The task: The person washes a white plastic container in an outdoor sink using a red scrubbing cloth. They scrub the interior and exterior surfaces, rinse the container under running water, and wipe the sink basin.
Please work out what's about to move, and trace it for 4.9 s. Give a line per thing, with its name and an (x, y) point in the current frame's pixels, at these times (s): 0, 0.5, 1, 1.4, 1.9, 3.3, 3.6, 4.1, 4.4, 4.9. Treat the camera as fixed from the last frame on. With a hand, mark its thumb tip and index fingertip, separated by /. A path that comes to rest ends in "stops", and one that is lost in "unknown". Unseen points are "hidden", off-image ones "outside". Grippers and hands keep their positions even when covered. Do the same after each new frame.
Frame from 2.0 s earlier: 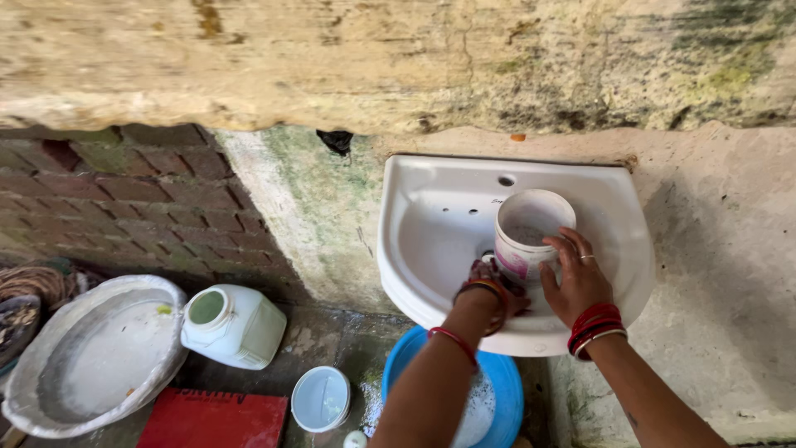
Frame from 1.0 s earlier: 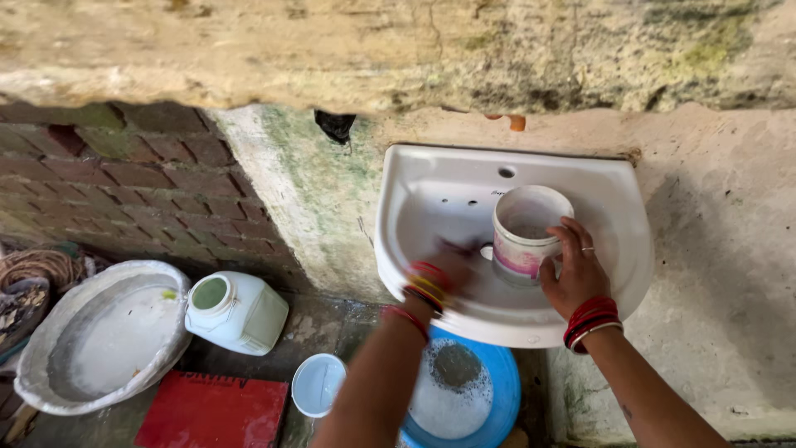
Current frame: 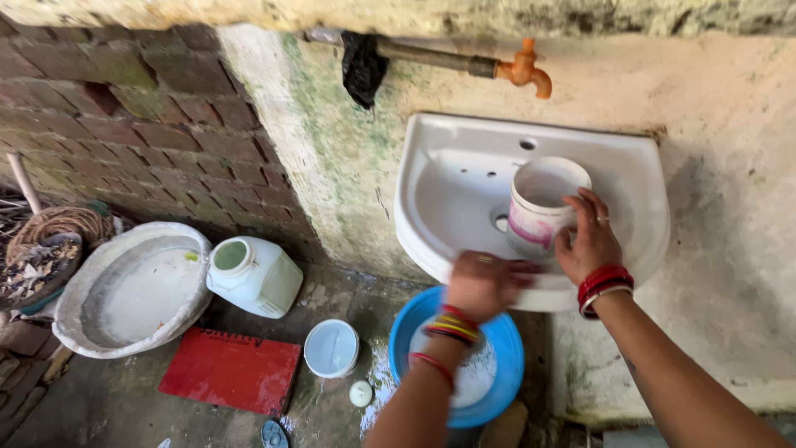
white plastic container with pink label: (546, 205) (543, 203) (544, 202) (544, 202) (540, 194) (481, 200) stops
dark red scrubbing cloth: (520, 270) (546, 254) (570, 239) (588, 228) (595, 238) hidden (591, 206) (533, 223) (541, 241) (616, 195)
left hand: (526, 277)/(530, 272) (566, 283)/(553, 277) (524, 265)/(509, 262) (595, 226)/(596, 223) (548, 222)/(519, 191) (485, 235)/(469, 231) stops
right hand: (565, 229)/(567, 198) (558, 229)/(562, 195) (555, 239)/(554, 234) (601, 215)/(592, 223) (581, 240)/(587, 244) (489, 283)/(484, 258) (592, 236)/(579, 215) (550, 248)/(537, 227) (537, 254)/(545, 260) (613, 215)/(606, 187)

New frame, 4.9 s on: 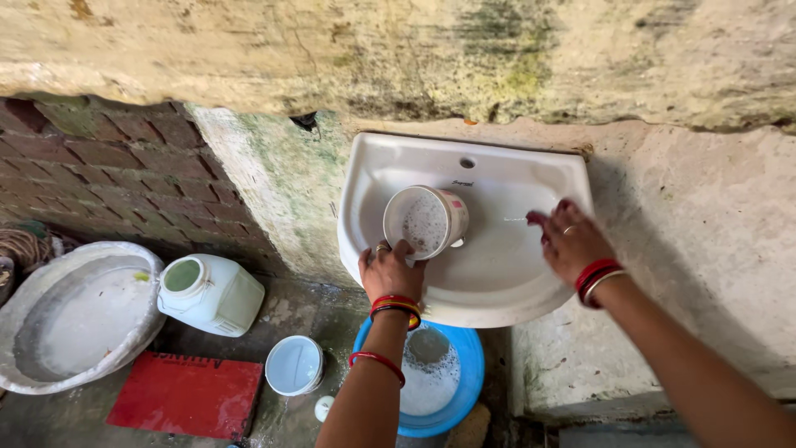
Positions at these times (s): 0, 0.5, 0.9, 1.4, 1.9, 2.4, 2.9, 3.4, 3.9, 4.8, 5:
white plastic container with pink label: (424, 221) (424, 221) (430, 225) (431, 229) (432, 230) (426, 224) (414, 218) (419, 220) (441, 226) (456, 239) (452, 235)
dark red scrubbing cloth: (545, 221) (519, 237) (451, 278) (444, 277) (450, 275) (488, 247) (502, 261) (435, 276) (440, 226) hidden hidden
left hand: (426, 258)/(410, 252) (422, 259)/(411, 252) (425, 263)/(414, 255) (419, 267)/(415, 259) (417, 268)/(413, 260) (421, 262)/(407, 254) (422, 253)/(401, 254) (423, 256)/(406, 254) (436, 268)/(427, 259) (436, 275)/(432, 263) (439, 273)/(428, 260)
right hand: (542, 240)/(536, 213) (533, 261)/(530, 250) (465, 277)/(458, 259) (453, 292)/(441, 281) (452, 295)/(439, 284) (472, 281)/(471, 240) (513, 286)/(530, 291) (440, 294)/(446, 285) (453, 237)/(448, 230) (441, 259)/(452, 251) (438, 253)/(450, 245)

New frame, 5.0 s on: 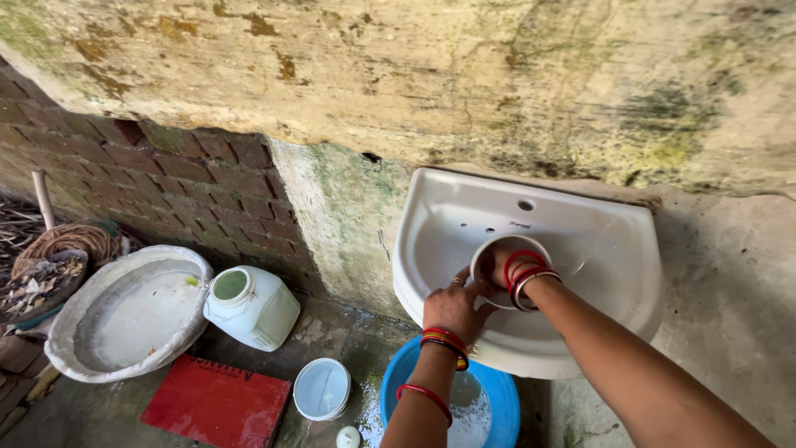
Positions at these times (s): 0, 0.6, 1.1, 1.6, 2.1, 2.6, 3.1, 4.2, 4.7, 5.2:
white plastic container with pink label: (510, 270) (500, 261) (492, 260) (499, 250) (565, 255) (527, 264) stops
dark red scrubbing cloth: hidden (563, 217) (484, 199) (615, 229) (460, 297) (453, 277) (420, 258) (446, 190) (469, 280) (433, 276)
left hand: (495, 307)/(484, 293) (497, 302)/(477, 292) (493, 301)/(473, 294) (493, 294)/(474, 287) (548, 273)/(532, 250) (434, 287)/(422, 256) (428, 292)/(402, 262) (448, 320)/(432, 286) (441, 308)/(436, 282) (426, 299)/(411, 267)
right hand: (488, 284)/(499, 277) (565, 179)/(569, 192) (494, 220)/(486, 203) (599, 274)/(618, 242) (490, 334)/(490, 331) (463, 310)/(461, 293) (432, 282)/(429, 270) (453, 235)/(455, 204) (468, 297)/(471, 281) (436, 285)/(433, 280)

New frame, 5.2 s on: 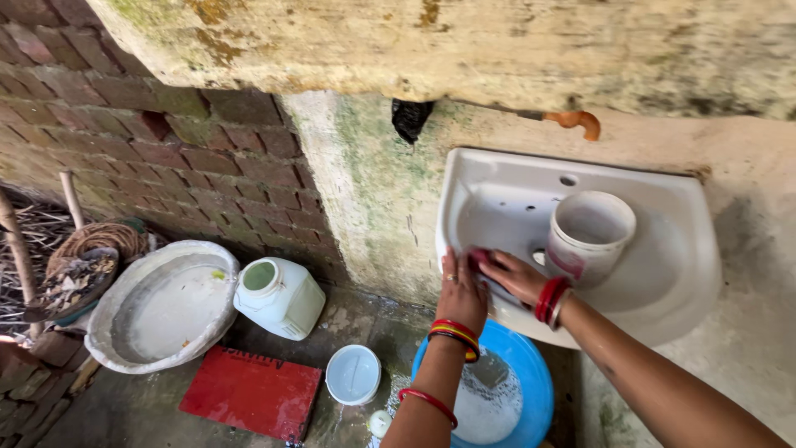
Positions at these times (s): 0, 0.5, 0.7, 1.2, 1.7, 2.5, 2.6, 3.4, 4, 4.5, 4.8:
dark red scrubbing cloth: (480, 259) (501, 275) (594, 299) (518, 270) (590, 291) (545, 282) (521, 276) (549, 272) (576, 284) (537, 280) (585, 281)
left hand: (479, 281)/(461, 250) (473, 271)/(465, 250) (489, 285)/(487, 264) (499, 280)/(488, 259) (496, 283)/(486, 262) (491, 279)/(484, 259) (492, 278)/(484, 258) (493, 279)/(485, 258) (496, 282)/(491, 268) stops
right hand: (485, 267)/(479, 263) (488, 313)/(491, 287) (599, 328)/(588, 298) (502, 296)/(503, 273) (570, 303)/(570, 296) (530, 289)/(535, 296) (512, 290)/(516, 285) (539, 276)/(538, 283) (589, 293)/(585, 301) (555, 295)/(549, 308) (614, 286)/(598, 287)

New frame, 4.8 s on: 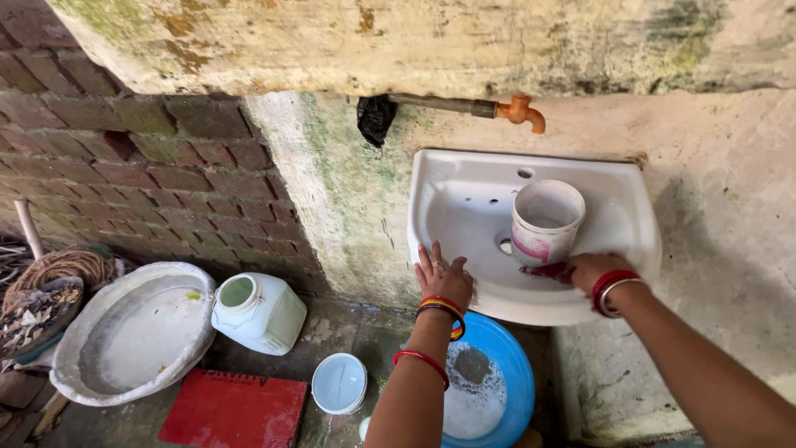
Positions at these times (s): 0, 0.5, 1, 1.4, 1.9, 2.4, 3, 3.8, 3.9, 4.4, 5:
dark red scrubbing cloth: (549, 270) (480, 261) (470, 264) (542, 276) (476, 266) (552, 268) (573, 253) (539, 270) (529, 273) (541, 268) (544, 263)
left hand: (464, 272)/(463, 258) (466, 273)/(461, 254) (464, 277)/(461, 250) (461, 274)/(458, 248) (459, 274)/(457, 248) (456, 274)/(456, 253) (493, 275)/(480, 283) (497, 277)/(485, 289) (496, 279)/(485, 292) (492, 273)/(479, 286) (485, 275)/(478, 288)
right hand: (574, 271)/(560, 275) (492, 271)/(496, 286) (479, 276)/(486, 291) (560, 276)/(562, 288) (479, 284)/(474, 274) (549, 292)/(539, 292) (567, 277)/(564, 283) (516, 297)/(511, 296) (507, 302)/(507, 304) (527, 295)/(516, 295) (521, 288)/(517, 288)

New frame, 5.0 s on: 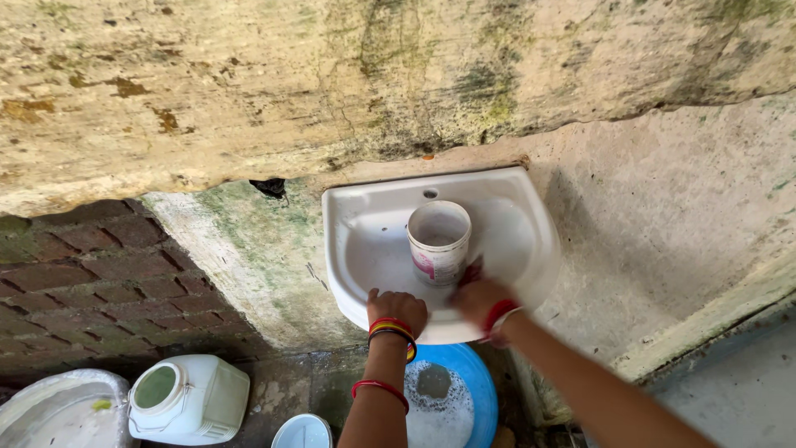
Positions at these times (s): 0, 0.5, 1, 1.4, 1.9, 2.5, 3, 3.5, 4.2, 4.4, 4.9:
dark red scrubbing cloth: (470, 274) (496, 258) (461, 280) (434, 291) (462, 285) (486, 265) (470, 273) (433, 292) (447, 291) (478, 273) (446, 294)
left hand: (414, 302)/(412, 315) (410, 307)/(411, 317) (411, 307)/(409, 315) (410, 308)/(409, 316) (409, 306)/(409, 313) (407, 296)/(406, 303) (408, 297)/(406, 308) (406, 293)/(405, 295) (405, 292)/(405, 293) stops
right hand: (453, 303)/(451, 303) (496, 292)/(500, 293) (468, 314)/(470, 308) (434, 336)/(428, 321) (435, 310)/(436, 311) (476, 293)/(478, 283) (484, 312)/(484, 301) (427, 320)/(429, 319) (421, 319)/(423, 321) (489, 314)/(471, 299) (427, 316)/(433, 320)

